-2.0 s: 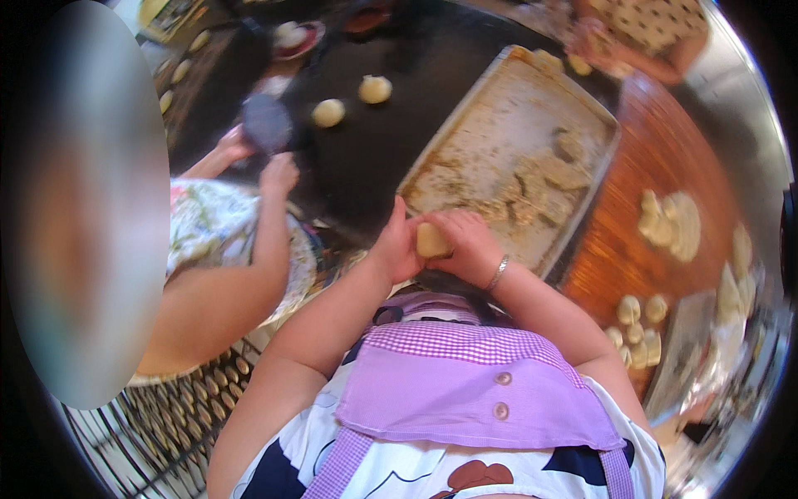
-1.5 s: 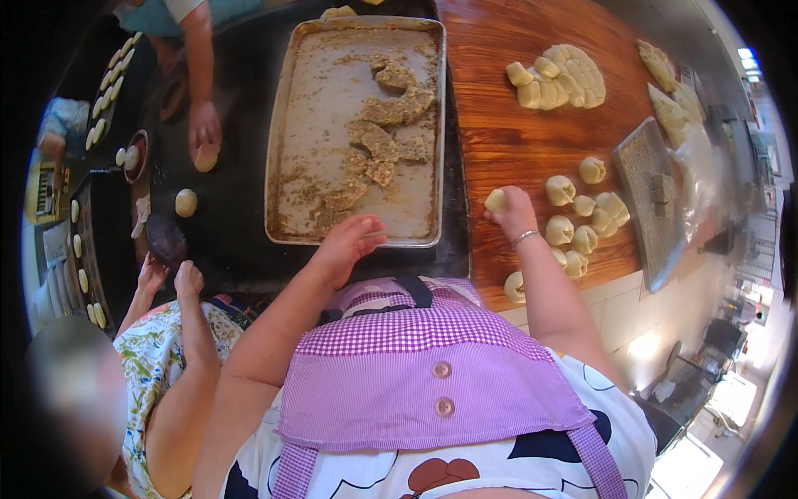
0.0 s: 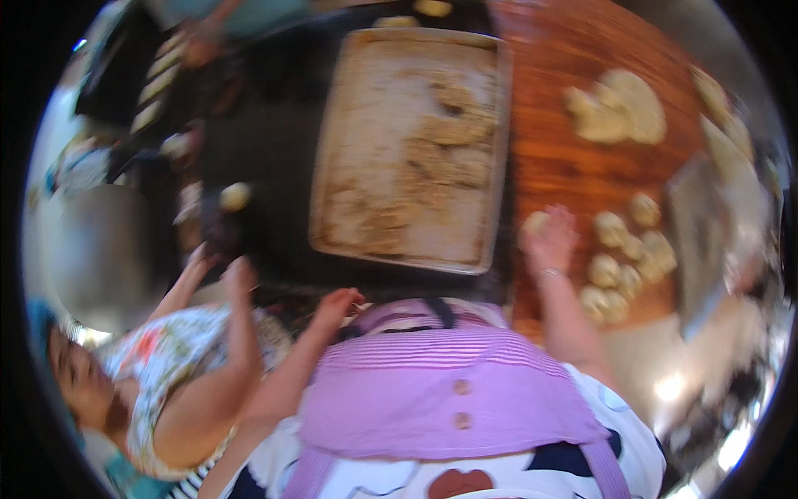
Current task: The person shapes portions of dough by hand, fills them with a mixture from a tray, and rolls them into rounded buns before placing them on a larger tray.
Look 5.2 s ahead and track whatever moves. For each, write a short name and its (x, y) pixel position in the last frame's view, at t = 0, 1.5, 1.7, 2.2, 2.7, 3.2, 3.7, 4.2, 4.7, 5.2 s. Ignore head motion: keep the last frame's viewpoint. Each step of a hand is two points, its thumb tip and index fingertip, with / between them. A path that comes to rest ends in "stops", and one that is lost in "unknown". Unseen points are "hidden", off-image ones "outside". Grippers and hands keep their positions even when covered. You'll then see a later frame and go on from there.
dough portion shaped into a bun: (536, 225) (553, 233) (481, 249) (377, 299) (381, 290) (405, 267) (447, 259) (440, 249) (434, 233) (433, 226)
chunk of nut filling: (440, 212) (440, 212) (440, 212) (440, 212) (437, 233) (425, 270) (427, 294) (462, 276) hidden hidden
left hand: (352, 294)/(360, 301) (345, 338)/(366, 348) (330, 299)/(347, 297) (343, 274)/(387, 268) (345, 273)/(386, 264) (373, 242)/(414, 237) (428, 240)/(456, 232) (427, 232)/(447, 229) (437, 227)/(441, 218) (417, 216)/(434, 212)
right hand: (530, 230)/(553, 208) (556, 234)/(562, 225) (489, 255)/(491, 241) (471, 221)/(476, 203) (453, 235)/(454, 201) (456, 256)/(451, 228) (480, 232)/(452, 223) (455, 235)/(445, 224) (451, 226)/(444, 217) (437, 219)/(434, 209)

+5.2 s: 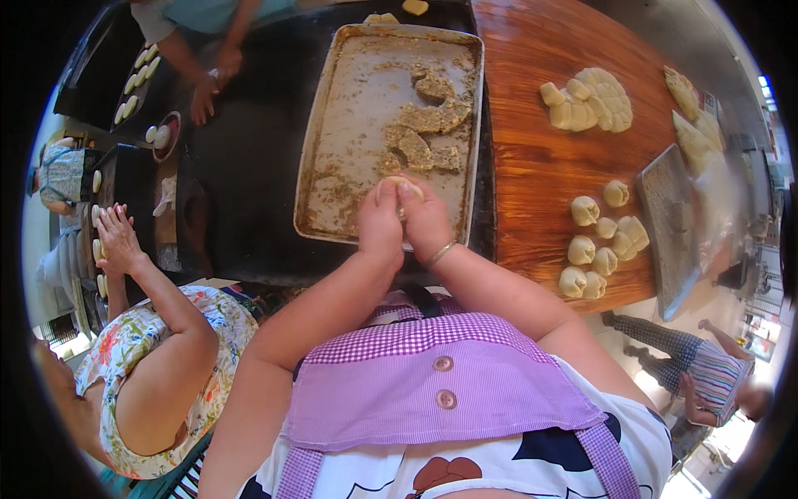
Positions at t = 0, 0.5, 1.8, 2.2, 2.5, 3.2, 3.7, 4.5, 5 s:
dough portion shaped into a bun: (397, 190) (410, 181) (417, 172) (418, 181) (412, 176) (399, 184) (394, 206) (409, 206) (399, 208)
chunk of nut filling: hidden hidden (396, 197) (389, 200) (385, 203) (370, 213) hidden hidden hidden
left hand: (381, 179)/(398, 177) (387, 179)/(394, 165) (382, 176)/(385, 156) (384, 203)/(390, 188) (389, 195)/(396, 184) (393, 218)/(383, 170) (380, 222)/(372, 181) (406, 224)/(392, 182) (389, 232)/(369, 176)
right hand: (401, 182)/(397, 175) (400, 177)/(396, 165) (410, 170)/(406, 157) (399, 200)/(399, 182) (405, 201)/(396, 183) (406, 204)/(389, 175) (391, 212)/(382, 196) (404, 176)/(377, 176) (392, 168)/(359, 186)

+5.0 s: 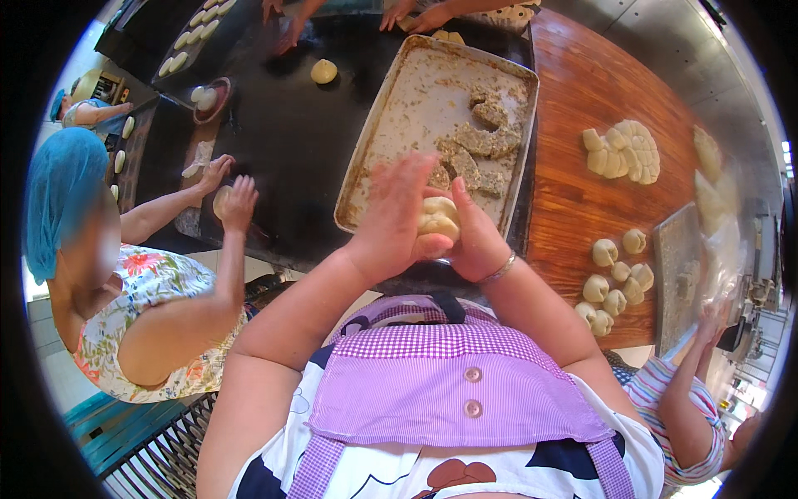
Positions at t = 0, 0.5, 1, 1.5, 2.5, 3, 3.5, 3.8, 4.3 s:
dough portion shaped into a bun: (438, 221) (431, 225) (332, 189) (243, 122) stops
filled dough bun: hidden hidden (558, 326) (558, 326) (541, 319) (395, 194) (321, 149) stops
filled dough bun: (596, 288) (596, 288) (596, 288) (596, 288) (582, 273) (299, 172) (290, 162) (299, 174) (299, 174)
left hand: (457, 244)/(443, 182) (442, 237)/(427, 183) (327, 166)/(346, 159) (420, 180)/(425, 159) (586, 274)/(585, 269) (285, 155)/(290, 152) (294, 157)/(282, 145) (439, 231)/(444, 211) (568, 330)/(587, 316)
right hand: (461, 179)/(416, 190) (449, 174)/(402, 189) (441, 194)/(421, 191) (558, 327)/(580, 338) (524, 325)/(544, 307) (400, 184)/(398, 178) (346, 158)/(345, 128) (493, 273)/(504, 253) (574, 327)/(599, 318)

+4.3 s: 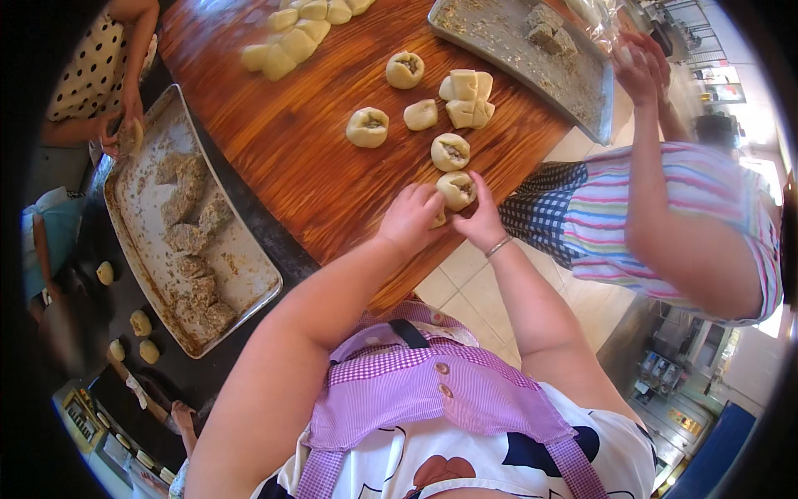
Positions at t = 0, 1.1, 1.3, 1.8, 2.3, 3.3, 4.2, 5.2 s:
filled dough bun: (436, 215) (173, 364) (168, 367) (160, 363) (149, 357) stops
filled dough bun: (456, 190) (147, 302) (119, 307) (133, 294) stops
filled dough bun: (367, 127) (367, 127) (367, 127) (367, 127) (367, 127) (190, 353) (133, 327) (131, 336)
filled dough bun: hidden (258, 233) (258, 233) (258, 233) (258, 233) (247, 310) (144, 320) (144, 320)
filled dough bun: (450, 152) (450, 152) (450, 152) (450, 152) (450, 152) (450, 152) (450, 152) (333, 262)
left hand: (438, 230)/(440, 195) (167, 363)/(168, 356) (162, 371)/(163, 365) (155, 360)/(151, 363) (314, 215)/(289, 172) (185, 349)/(187, 342) (135, 331)/(127, 330) (365, 285)/(316, 221)
right hand: (452, 214)/(472, 172) (149, 308)/(148, 290) (119, 311)/(116, 293) (187, 289)/(174, 276) (427, 217)/(471, 190) (257, 297)/(257, 284) (166, 296)/(153, 283) (335, 273)/(336, 222)

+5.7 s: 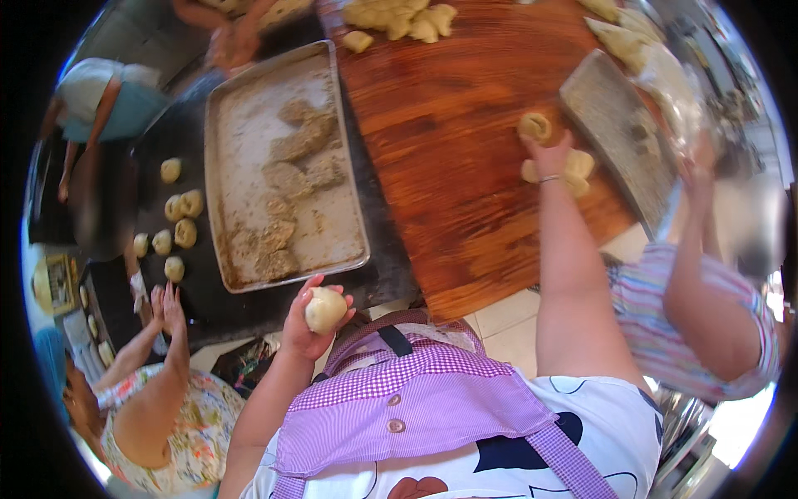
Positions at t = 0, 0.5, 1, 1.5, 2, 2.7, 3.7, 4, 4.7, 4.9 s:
filled dough bun: (324, 309) (275, 323) (190, 283) (200, 269) stops
filled dough bun: (535, 127) (461, 133) (180, 164) (189, 170) stops
pale dough portion: (531, 171) (531, 171) (531, 171) (531, 171) (531, 171) (470, 245) (480, 251) (482, 253) (312, 267) (240, 283)
left hand: (307, 287)/(322, 277) (261, 311)/(267, 309) (181, 278)/(184, 274) (199, 270)/(189, 267) (243, 250)/(230, 234) (311, 259)/(311, 247) (323, 267)/(327, 261) (331, 270)/(336, 264) (281, 250)/(316, 244) (221, 262)/(256, 244)
right hand: (531, 138)/(567, 132) (446, 139)/(467, 115) (163, 190)/(164, 160) (291, 247)/(282, 230) (517, 203)/(538, 190) (455, 259)/(470, 227) (445, 238)/(460, 207) (427, 243)/(443, 210) (335, 265)/(338, 244) (337, 204)/(335, 170)

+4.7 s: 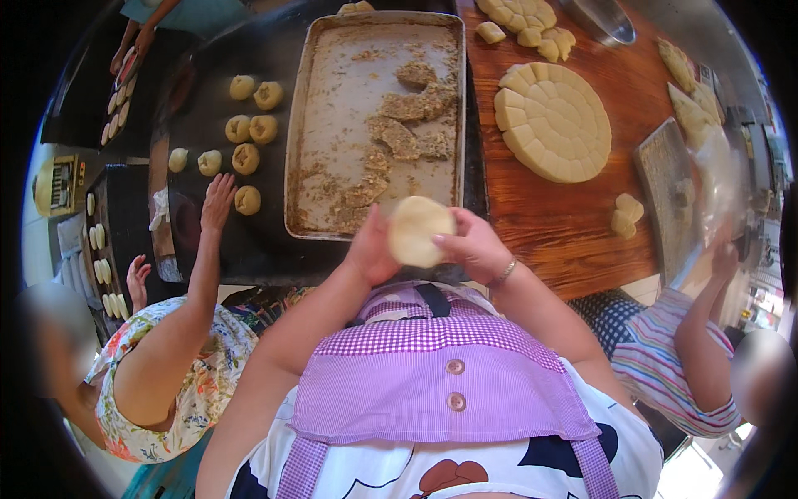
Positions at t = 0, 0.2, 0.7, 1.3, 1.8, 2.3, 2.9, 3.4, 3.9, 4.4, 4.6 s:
pale dough portion: (420, 232) (341, 230) (336, 250) (385, 210) (384, 210) (383, 210) (409, 191) (416, 182) (396, 159) (397, 162) (380, 178)
chunk of nut filling: (434, 146) (434, 146) (433, 149) (397, 206) (392, 206) (387, 206) (419, 183) (421, 185) (400, 156) (401, 161) (388, 177)
left hand: (375, 205)/(410, 210) (310, 202)/(357, 194) (308, 227)/(348, 220) (359, 182)/(403, 179) (380, 193)/(407, 181) (358, 185)/(382, 172) (397, 166)/(413, 158) (410, 173)/(412, 158) (366, 146)/(386, 132) (369, 145)/(374, 130) (368, 164)/(372, 149)
right hand: (440, 236)/(437, 216) (440, 179)/(444, 147) (444, 169)/(428, 147) (398, 223)/(389, 183) (394, 208)/(392, 181) (432, 151)/(446, 143) (449, 157)/(405, 160) (432, 165)/(415, 156) (424, 143)/(407, 141) (420, 144)/(401, 139) (400, 157)/(396, 154)

